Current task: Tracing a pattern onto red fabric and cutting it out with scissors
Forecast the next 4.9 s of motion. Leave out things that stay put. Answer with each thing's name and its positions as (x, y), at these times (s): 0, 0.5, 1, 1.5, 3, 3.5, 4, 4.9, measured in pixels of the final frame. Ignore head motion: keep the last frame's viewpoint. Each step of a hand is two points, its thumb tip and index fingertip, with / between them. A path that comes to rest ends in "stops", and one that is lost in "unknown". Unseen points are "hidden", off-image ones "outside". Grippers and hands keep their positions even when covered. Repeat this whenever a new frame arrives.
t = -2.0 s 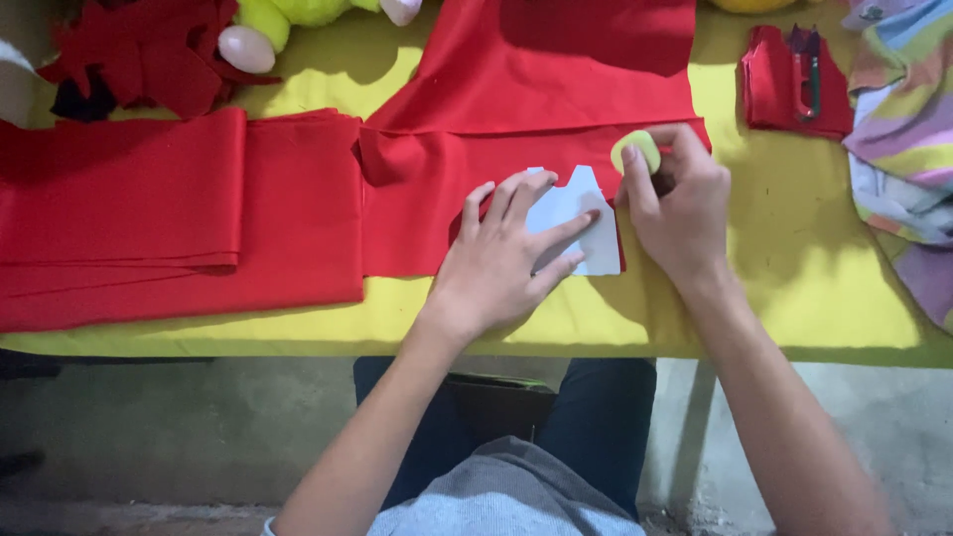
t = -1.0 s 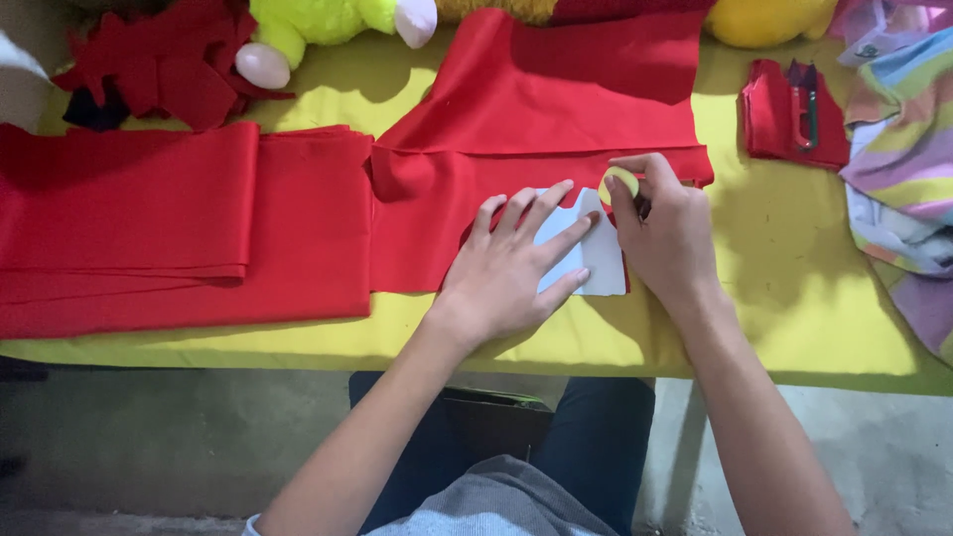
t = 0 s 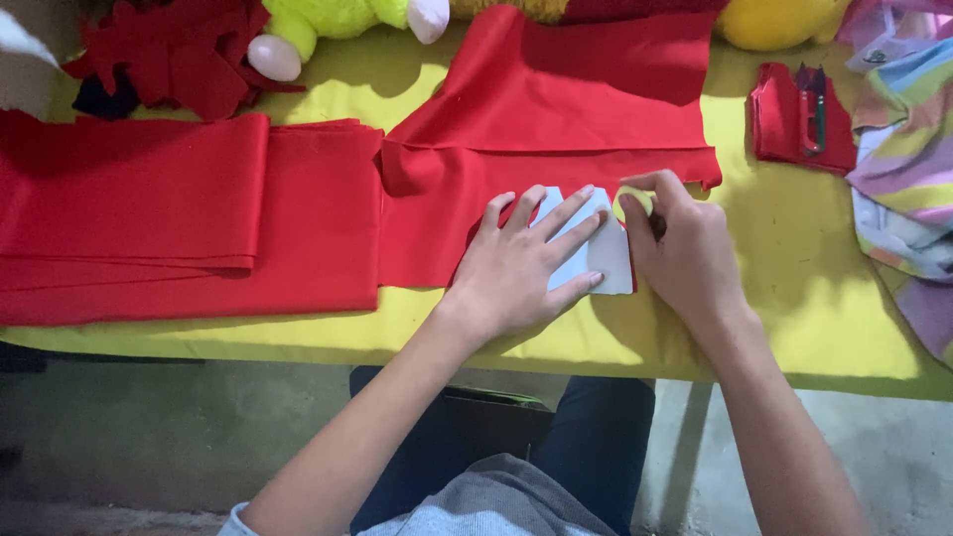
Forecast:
yellow tailor's chalk: (633, 203) (654, 208) (627, 179) (629, 190) (603, 171) (633, 168) (627, 172) (577, 172)
left hand: (597, 278)/(600, 218) (598, 278)/(598, 221) (597, 278)/(600, 221) (597, 278)/(599, 220) (599, 277)/(586, 238) (600, 277)/(597, 230) (600, 279)/(586, 236) (581, 286)/(585, 233)
right hand: (626, 200)/(624, 191) (644, 213)/(640, 200) (628, 168)/(622, 161) (622, 186)/(617, 175) (601, 168)/(596, 162) (635, 165)/(628, 157) (631, 165)/(620, 164) (579, 162)/(572, 156)

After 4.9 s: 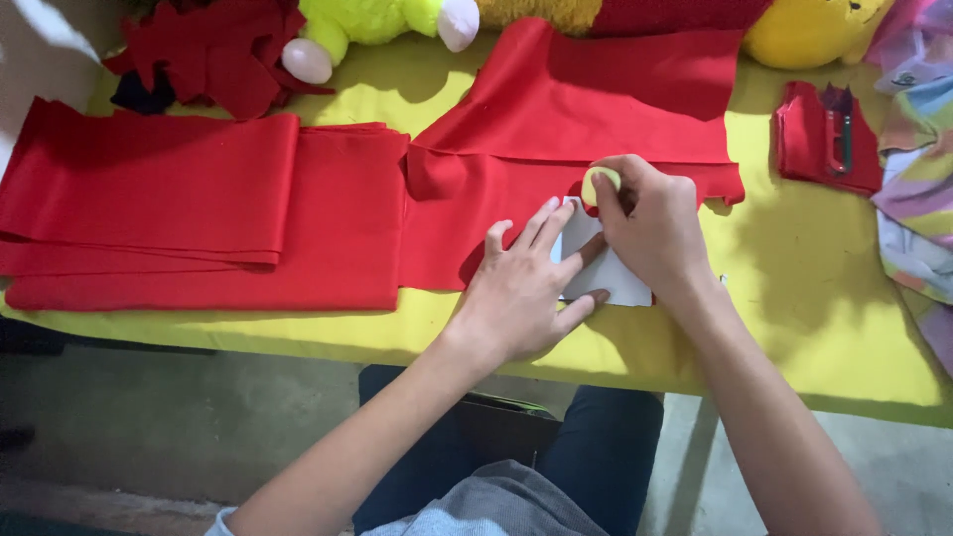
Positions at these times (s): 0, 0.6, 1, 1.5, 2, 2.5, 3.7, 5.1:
yellow tailor's chalk: (599, 185) (593, 189) (625, 181) (628, 178) (622, 186) (622, 176) (601, 206) (583, 186)
right hand: (602, 175)/(594, 169) (594, 182)/(584, 177) (625, 177)/(613, 166) (625, 180)/(616, 168) (616, 190)/(603, 181) (627, 171)/(628, 147) (597, 209)/(602, 209) (589, 187)/(584, 184)

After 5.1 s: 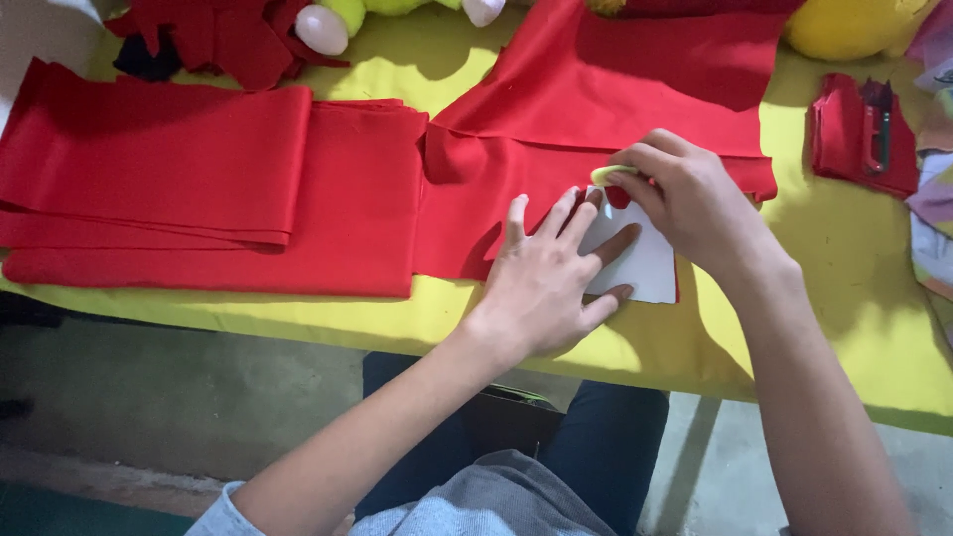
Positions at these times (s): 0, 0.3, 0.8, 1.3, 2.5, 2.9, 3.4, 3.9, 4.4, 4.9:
yellow tailor's chalk: (610, 174) (636, 170) (628, 182) (611, 155) (585, 192) (586, 204) (613, 204) (596, 187) (611, 190) (626, 192)
left hand: (627, 288)/(617, 245) (629, 289)/(622, 243) (615, 312)/(612, 246) (632, 314)/(608, 245) (627, 313)/(596, 254) (623, 314)/(602, 252) (632, 308)/(613, 230) (628, 313)/(606, 246) (625, 317)/(607, 248) (615, 314)/(606, 250)
right hand: (617, 176)/(612, 172) (635, 173)/(639, 173) (626, 185)/(630, 181) (612, 156)/(609, 148) (579, 202)/(582, 193) (595, 191)/(589, 184) (621, 184)/(624, 187) (594, 197)/(589, 190) (582, 211)/(586, 206) (632, 179)/(633, 183)

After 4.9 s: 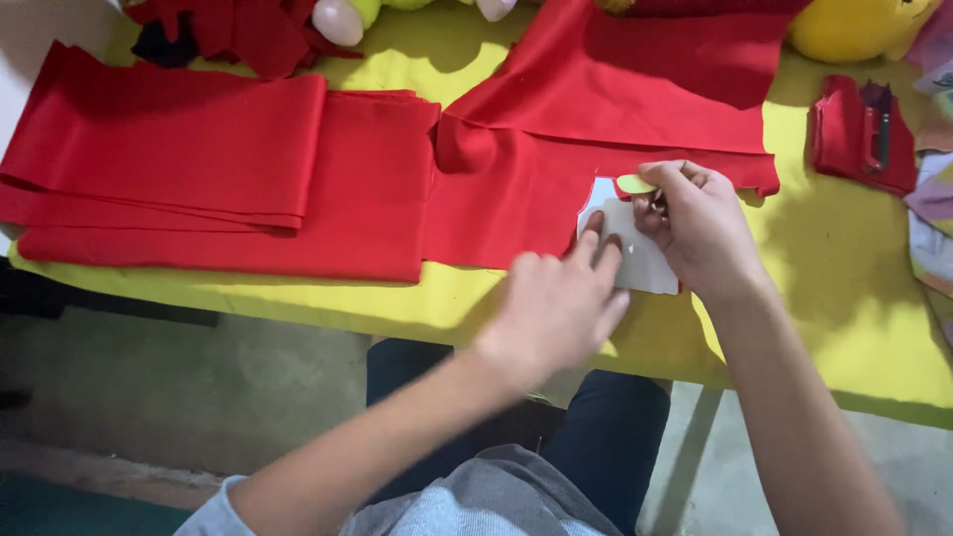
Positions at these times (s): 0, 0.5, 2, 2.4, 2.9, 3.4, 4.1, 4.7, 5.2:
yellow tailor's chalk: (636, 183) (603, 199) (597, 231) (590, 282) (756, 225) (781, 224) (793, 217) stops
white paper pattern: (630, 241) (630, 241) (630, 241) (630, 241) (630, 241) (685, 261) (857, 228) (886, 240) (886, 240)
thread snips: (876, 130) (876, 130) (876, 130) (876, 130) (876, 130) (876, 130) (876, 130) (876, 130) (889, 116)
left hand: (623, 302)/(615, 240) (602, 180)/(600, 95) (605, 194)/(597, 98) (607, 200)/(598, 99) (618, 180)/(598, 101) (643, 368)/(642, 265) (755, 301)/(756, 264) (753, 239)/(751, 227) (815, 235)/(796, 177)
right hand: (642, 170)/(643, 174) (612, 181)/(618, 193) (587, 232)/(600, 234) (592, 265)/(595, 270) (762, 197)/(765, 196) (760, 195)/(764, 192) (841, 235)/(868, 221) (863, 190)/(906, 186) (879, 151)/(876, 157)

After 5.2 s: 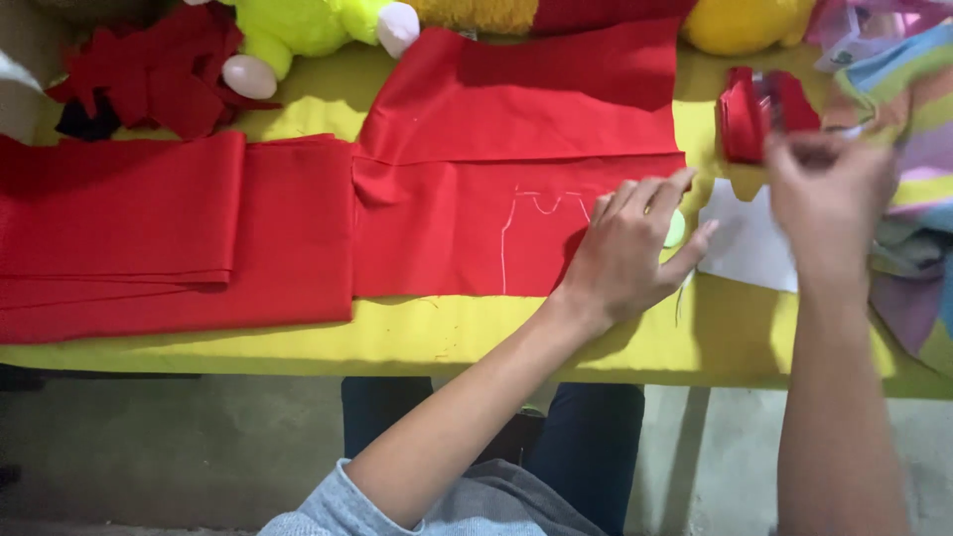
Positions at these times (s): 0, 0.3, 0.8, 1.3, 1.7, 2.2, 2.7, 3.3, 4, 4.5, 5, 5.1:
yellow tailor's chalk: (673, 228) (673, 228) (678, 228) (718, 200) (790, 154) (782, 138) (774, 124) stops
white paper pattern: (742, 238) (742, 238) (737, 239) (733, 212) (786, 162) (767, 132) (788, 138) stops
thread snips: (771, 107) (639, 184) (620, 184) (625, 178) (625, 178) (625, 178) (646, 203) (614, 174) (610, 200) (615, 203) (588, 209) (585, 208)
left hand: (711, 230)/(691, 176) (639, 177)/(632, 159) (675, 251)/(663, 212) (720, 219)/(705, 184) (702, 245)/(697, 194) (523, 264)/(504, 206) (511, 271)/(483, 205) (579, 329)/(556, 309) (509, 221)/(521, 178) (551, 221)/(525, 217) (571, 234)/(560, 201) (566, 233)/(564, 198)
right hand: (775, 139)/(775, 144) (655, 221)/(662, 205) (722, 238)/(791, 221) (772, 166)/(733, 202) (811, 151)/(823, 142) (730, 114)/(759, 127) (631, 221)/(642, 232) (599, 177)/(597, 188) (596, 205)/(606, 210) (597, 206)/(609, 211) (581, 216)/(598, 215) (581, 215)/(598, 215)

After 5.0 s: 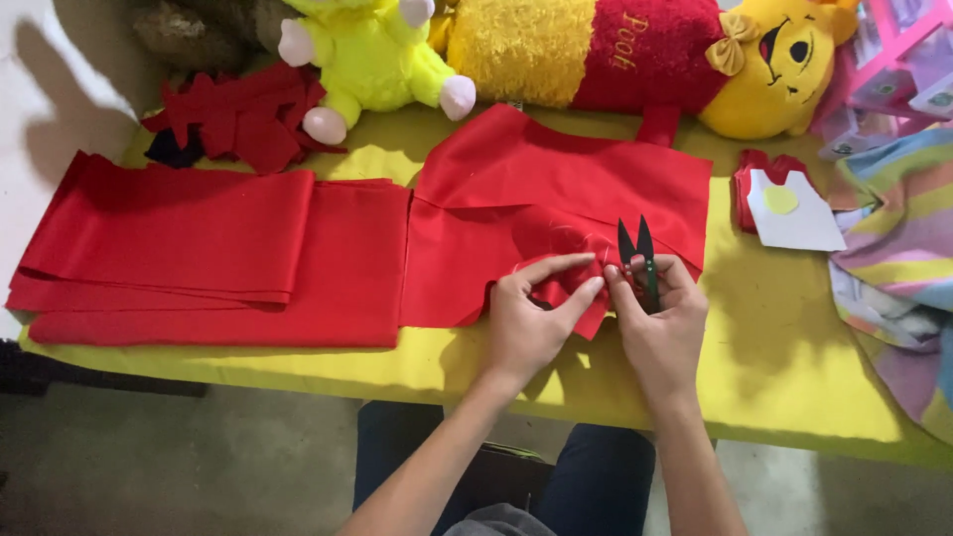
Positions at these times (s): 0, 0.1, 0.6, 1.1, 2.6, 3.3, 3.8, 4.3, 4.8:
red fabric piece with notched edge: (557, 211) (558, 211) (544, 198) (545, 209) (532, 214) (547, 214) (554, 214) stops
thread snips: (639, 262) (636, 261) (635, 262) (577, 281) (529, 283) (571, 278) (589, 277) stops
left hand: (605, 282)/(597, 252) (600, 281)/(600, 250) (575, 252)/(563, 218) (593, 269)/(574, 233) (563, 277)/(546, 241) (589, 256)/(573, 235) stops
right hand: (612, 266)/(627, 266) (612, 266)/(627, 267) (615, 264)/(609, 279) (611, 278)/(586, 321) (579, 298)/(567, 279) (600, 286)/(587, 262) (596, 298)/(590, 277) stops

